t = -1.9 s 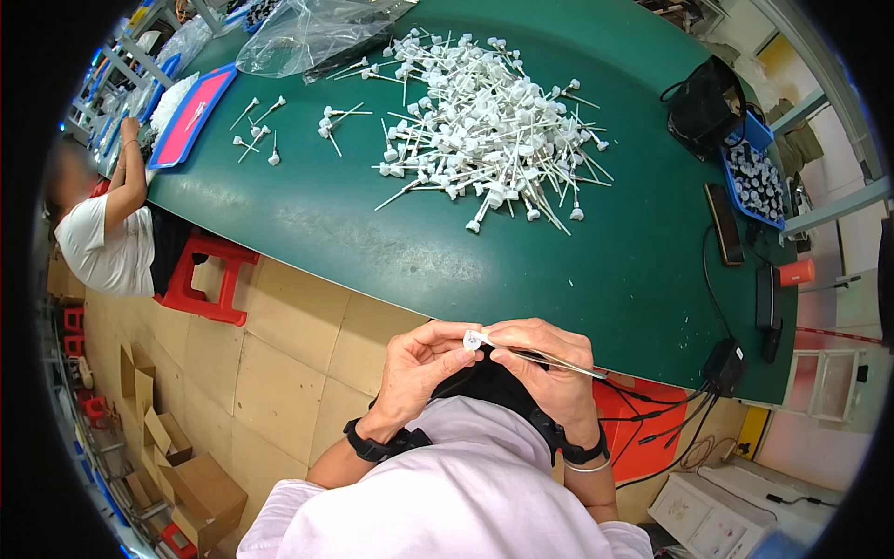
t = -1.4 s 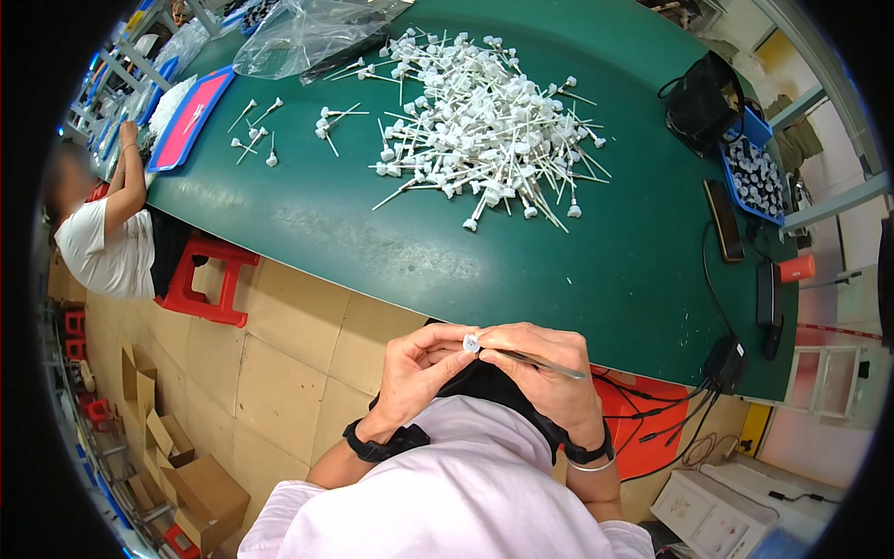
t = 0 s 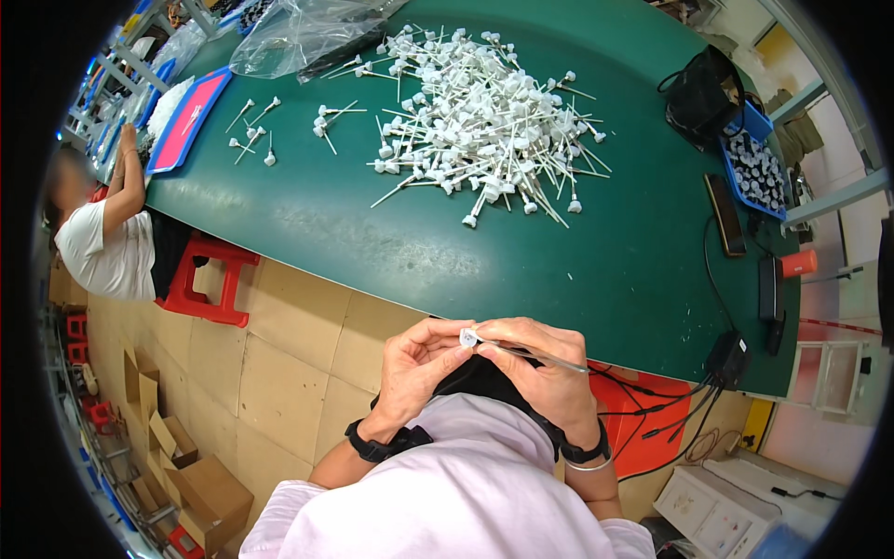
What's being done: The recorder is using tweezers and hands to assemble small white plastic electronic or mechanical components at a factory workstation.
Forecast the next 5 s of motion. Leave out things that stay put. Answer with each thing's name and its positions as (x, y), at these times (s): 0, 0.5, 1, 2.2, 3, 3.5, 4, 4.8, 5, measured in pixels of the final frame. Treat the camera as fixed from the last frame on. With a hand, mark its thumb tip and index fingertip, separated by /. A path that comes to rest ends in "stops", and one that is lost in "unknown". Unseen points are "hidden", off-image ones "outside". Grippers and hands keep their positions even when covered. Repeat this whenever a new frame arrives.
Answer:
metal tweezers: (534, 355) (530, 358) (508, 362) (526, 368) (516, 372) (551, 352) (555, 299) stops
white plastic component with stem: (468, 337) (467, 338) (460, 337) (448, 338) (451, 338) (437, 329) (381, 271) (375, 253) (374, 252)
left hand: (465, 352)/(468, 322) (465, 351)/(466, 323) (462, 351)/(461, 323) (449, 353)/(442, 327) (452, 352)/(445, 329) (440, 342)/(433, 316) (390, 287)/(377, 262) (376, 265)/(373, 242) (373, 263)/(372, 241)
right hand: (483, 351)/(484, 330) (482, 351)/(482, 332) (474, 349)/(472, 332) (470, 361)/(477, 341) (464, 355)/(469, 337) (500, 336)/(505, 320) (528, 292)/(530, 276) stops

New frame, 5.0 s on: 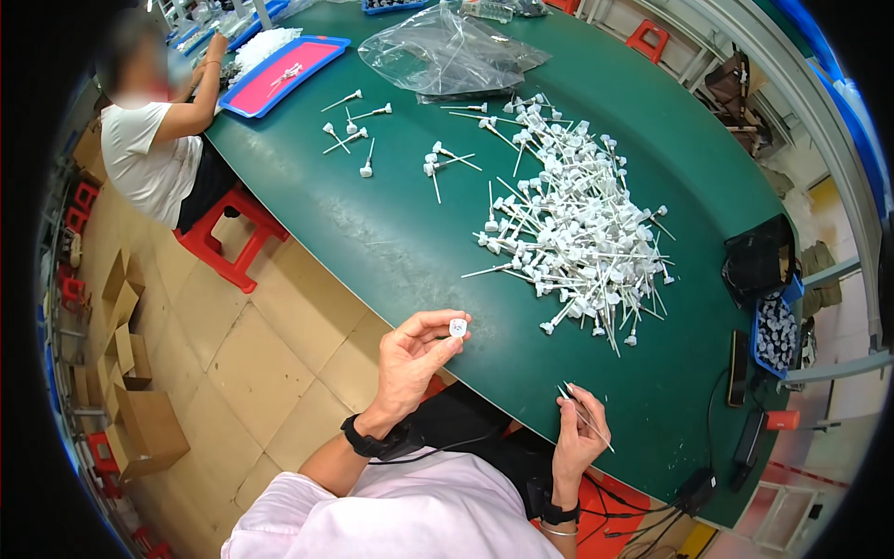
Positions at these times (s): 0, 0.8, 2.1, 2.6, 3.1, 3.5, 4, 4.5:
metal tweezers: (587, 416) (552, 408) (507, 435) (511, 441) (556, 425) (603, 424) stops
white plastic component with stem: (458, 327) (486, 376) (479, 385) (485, 394) (543, 379) (601, 386) stops
white plastic component with stem: (548, 327) (548, 327) (548, 327) (548, 327) (548, 327) (549, 337) (551, 349) (535, 351)
left hand: (455, 339)/(458, 315) (482, 386)/(493, 358) (466, 383)/(474, 371) (474, 399)/(479, 387) (487, 363)/(507, 342) (529, 329)/(543, 327) (546, 362)/(550, 345) (538, 365)/(529, 346)
right hand: (568, 402)/(574, 389) (531, 384)/(535, 366) (493, 404)/(498, 396) (491, 406)/(497, 401) (541, 391)/(549, 384) (594, 397)/(602, 391) (589, 394)/(594, 388) (589, 393)/(594, 388)

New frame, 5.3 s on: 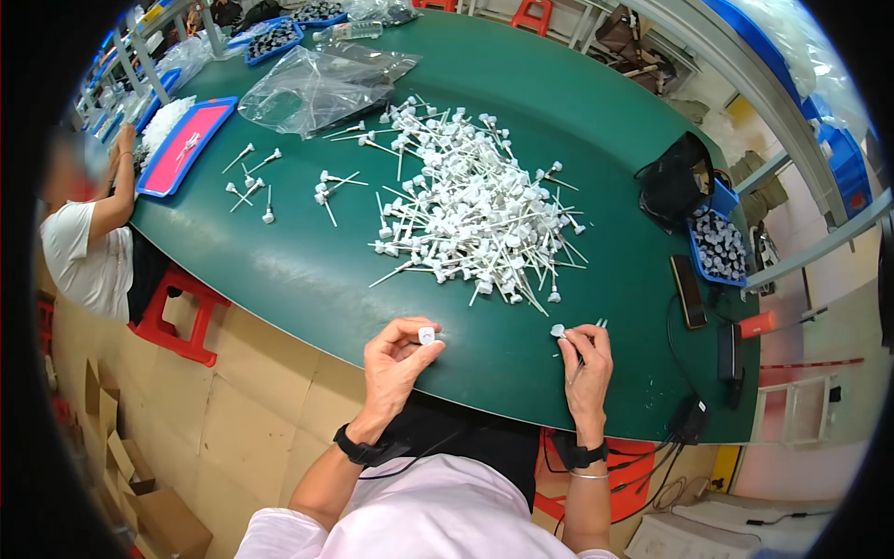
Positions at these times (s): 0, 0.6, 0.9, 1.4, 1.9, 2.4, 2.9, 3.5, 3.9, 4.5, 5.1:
metal tweezers: (584, 359) (581, 369) (529, 366) (521, 354) (556, 356) (572, 371) (515, 414) (521, 420) (521, 422) (515, 426) (514, 426)
white plastic component with stem: (557, 331) (556, 355) (487, 361) (444, 347) stops
white plastic component with stem: (426, 335) (440, 351) (438, 366) (396, 376) (427, 399) (450, 402) stops
left hand: (440, 348)/(433, 331) (450, 362)/(445, 342) (446, 376)/(439, 356) (407, 387)/(407, 367) (438, 409)/(437, 389) (459, 412)/(461, 395) (455, 409)/(454, 389) (449, 408)/(453, 381) (453, 411)/(451, 390) stops
right hand: (566, 342)/(570, 334) (550, 358)/(547, 348) (497, 364)/(496, 353) (508, 353)/(510, 333) (535, 349)/(534, 354) (545, 367)/(547, 367) (480, 409)/(489, 402) (487, 412)/(484, 402) (481, 414)/(485, 403) (472, 413)/(480, 403) (473, 411)/(480, 403)

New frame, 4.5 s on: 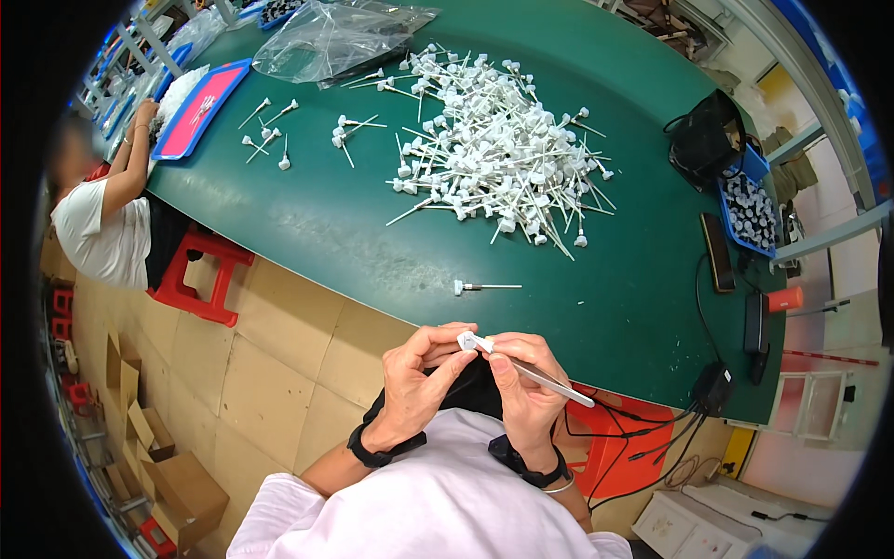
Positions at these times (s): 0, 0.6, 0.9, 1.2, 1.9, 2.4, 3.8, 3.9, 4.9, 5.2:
metal tweezers: (534, 375) (533, 374) (532, 375) (532, 377) (530, 379) (529, 383) (487, 377) (491, 372) (541, 387) (537, 392)
white plastic component with stem: (467, 341) (466, 340) (468, 342) (467, 343) (464, 349) (463, 358) (443, 369) (445, 364) (474, 356) (474, 357)
left hand: (467, 354)/(463, 336) (468, 354)/(464, 335) (467, 355)/(466, 334) (466, 356)/(469, 335) (462, 361)/(467, 341) (458, 369)/(463, 352) (439, 371)/(443, 357) (441, 372)/(444, 357) (470, 368)/(474, 346) (471, 369)/(474, 348)
right hand: (489, 358)/(498, 347) (490, 355)/(497, 346) (487, 358)/(494, 347) (488, 359)/(493, 350) (485, 365)/(490, 357) (484, 375)/(485, 362) (455, 369)/(450, 357) (455, 370)/(451, 357) (495, 374)/(498, 359) (491, 376)/(496, 362)

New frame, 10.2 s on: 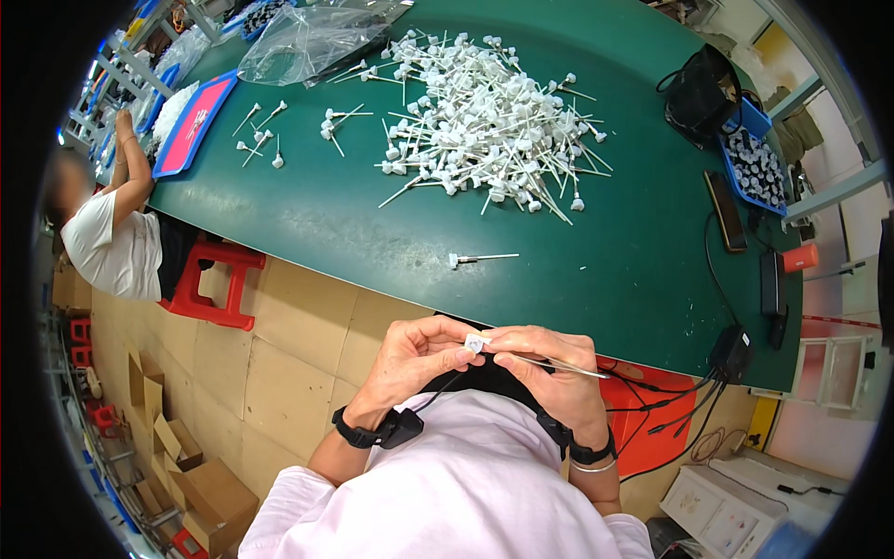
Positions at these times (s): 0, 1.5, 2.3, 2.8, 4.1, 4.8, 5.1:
right hand: (495, 358)/(492, 341) (489, 351)/(493, 334) (502, 341)/(503, 324) (489, 340)/(490, 323) (503, 346)/(500, 333) (494, 355)/(490, 338) (496, 359)/(489, 342)

